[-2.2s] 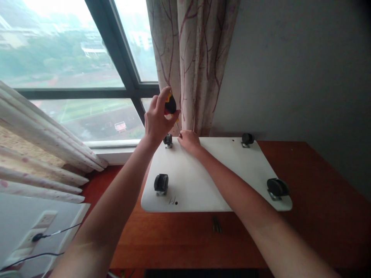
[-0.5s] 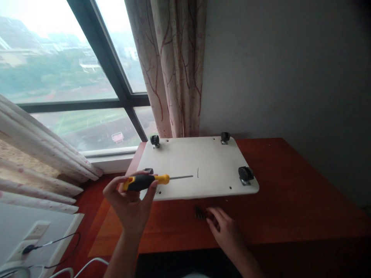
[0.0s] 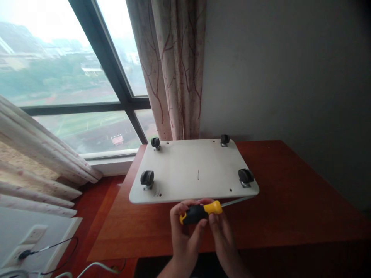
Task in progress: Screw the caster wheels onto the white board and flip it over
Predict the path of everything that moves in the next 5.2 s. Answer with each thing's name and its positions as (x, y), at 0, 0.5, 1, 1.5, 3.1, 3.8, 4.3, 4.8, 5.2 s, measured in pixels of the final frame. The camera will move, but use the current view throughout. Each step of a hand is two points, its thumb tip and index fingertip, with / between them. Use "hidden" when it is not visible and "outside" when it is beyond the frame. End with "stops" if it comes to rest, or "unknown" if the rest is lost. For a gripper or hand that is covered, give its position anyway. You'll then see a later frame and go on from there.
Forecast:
white board with caster wheels: (194, 169) (194, 169) (194, 169) (194, 169) (194, 169) (193, 171) (195, 143) (192, 155) (192, 164)
yellow and black screwdriver: (211, 208) (254, 214) (239, 217) (219, 220) (210, 221) stops
white wavy rail: hidden hidden hidden hidden hidden hidden (192, 171) (194, 188) (194, 190)
white wavy rail: hidden hidden hidden hidden hidden hidden (199, 152) (194, 126) (190, 135)
bunch of dark screws: (199, 216) (199, 216) (203, 219) (187, 224) (175, 222) stops
left hand: (200, 219)/(187, 211) (182, 227)/(189, 224) (198, 224)/(203, 217) (180, 228)/(190, 221) (140, 173)/(139, 161) (143, 169)/(145, 160) (144, 155)/(141, 156) (147, 157)/(147, 158) (150, 161)/(150, 163)
right hand: (210, 215)/(202, 204) (252, 222)/(247, 211) (246, 218)/(239, 214) (228, 221)/(220, 216) (247, 175)/(247, 162) (245, 168)/(240, 158) (247, 150)/(248, 146) (240, 148)/(239, 148) (233, 151)/(233, 156)

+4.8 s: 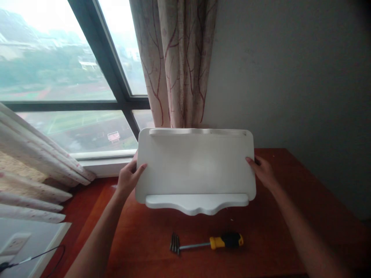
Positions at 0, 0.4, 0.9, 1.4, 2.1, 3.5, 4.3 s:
white board with caster wheels: (196, 165) (194, 175) (194, 176) (195, 177) (194, 178) (194, 174) (194, 174)
white wavy rail: (197, 203) (197, 205) (197, 203) (197, 200) (197, 200) (196, 196) (196, 186)
white wavy rail: (197, 132) (193, 141) (193, 145) stops
left hand: (145, 166)/(145, 166) (148, 170)/(148, 170) (149, 171)/(149, 174) (142, 180)/(142, 176) (135, 202)/(135, 191) (148, 210)/(148, 200) (150, 195)/(149, 189)
right hand: (247, 158)/(245, 157) (239, 161)/(238, 166) (237, 163)/(237, 170) (251, 177)/(246, 180) (260, 196)/(255, 191) (247, 203)/(244, 195) (243, 190)/(241, 184)

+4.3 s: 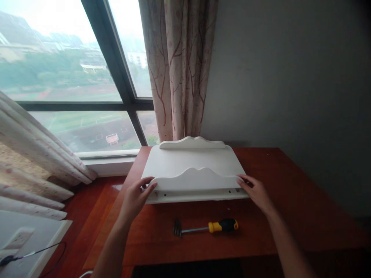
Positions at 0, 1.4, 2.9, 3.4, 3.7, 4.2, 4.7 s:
right hand: (238, 181)/(237, 177) (235, 181)/(233, 177) (222, 144)/(222, 142) (221, 146)/(221, 142) (221, 146)/(221, 143) (222, 144)/(222, 141) (224, 146)/(224, 142)

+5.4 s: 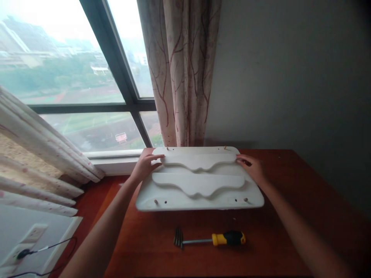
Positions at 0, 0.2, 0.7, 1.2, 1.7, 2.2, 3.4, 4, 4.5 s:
white board with caster wheels: (199, 175) (199, 175) (194, 171) (176, 164) (173, 164) stops
yellow and black screwdriver: (216, 239) (216, 239) (216, 239) (216, 239) (216, 239) (216, 239) (178, 204) stops
white wavy rail: (198, 183) (198, 183) (193, 178) (174, 171) (171, 170) stops
white wavy rail: (199, 161) (198, 161) (195, 158) (177, 151) stops
bunch of dark screws: (179, 239) (179, 239) (179, 239) (179, 239) (179, 239) (179, 237) (149, 204) stops
left hand: (162, 163)/(163, 156) (152, 166)/(152, 159) (146, 177)/(142, 169) (130, 169)/(127, 164) (121, 167)/(119, 165) (174, 238)/(178, 230) (152, 206)/(154, 201) (167, 220)/(171, 213) (199, 233)/(197, 244)
right hand: (238, 161)/(236, 158) (249, 167)/(246, 160) (243, 175)/(242, 168) (223, 167)/(221, 161) (220, 168)/(220, 161) (234, 228)/(227, 220) (188, 208)/(181, 201) (214, 222)/(209, 215) (202, 234)/(207, 247)

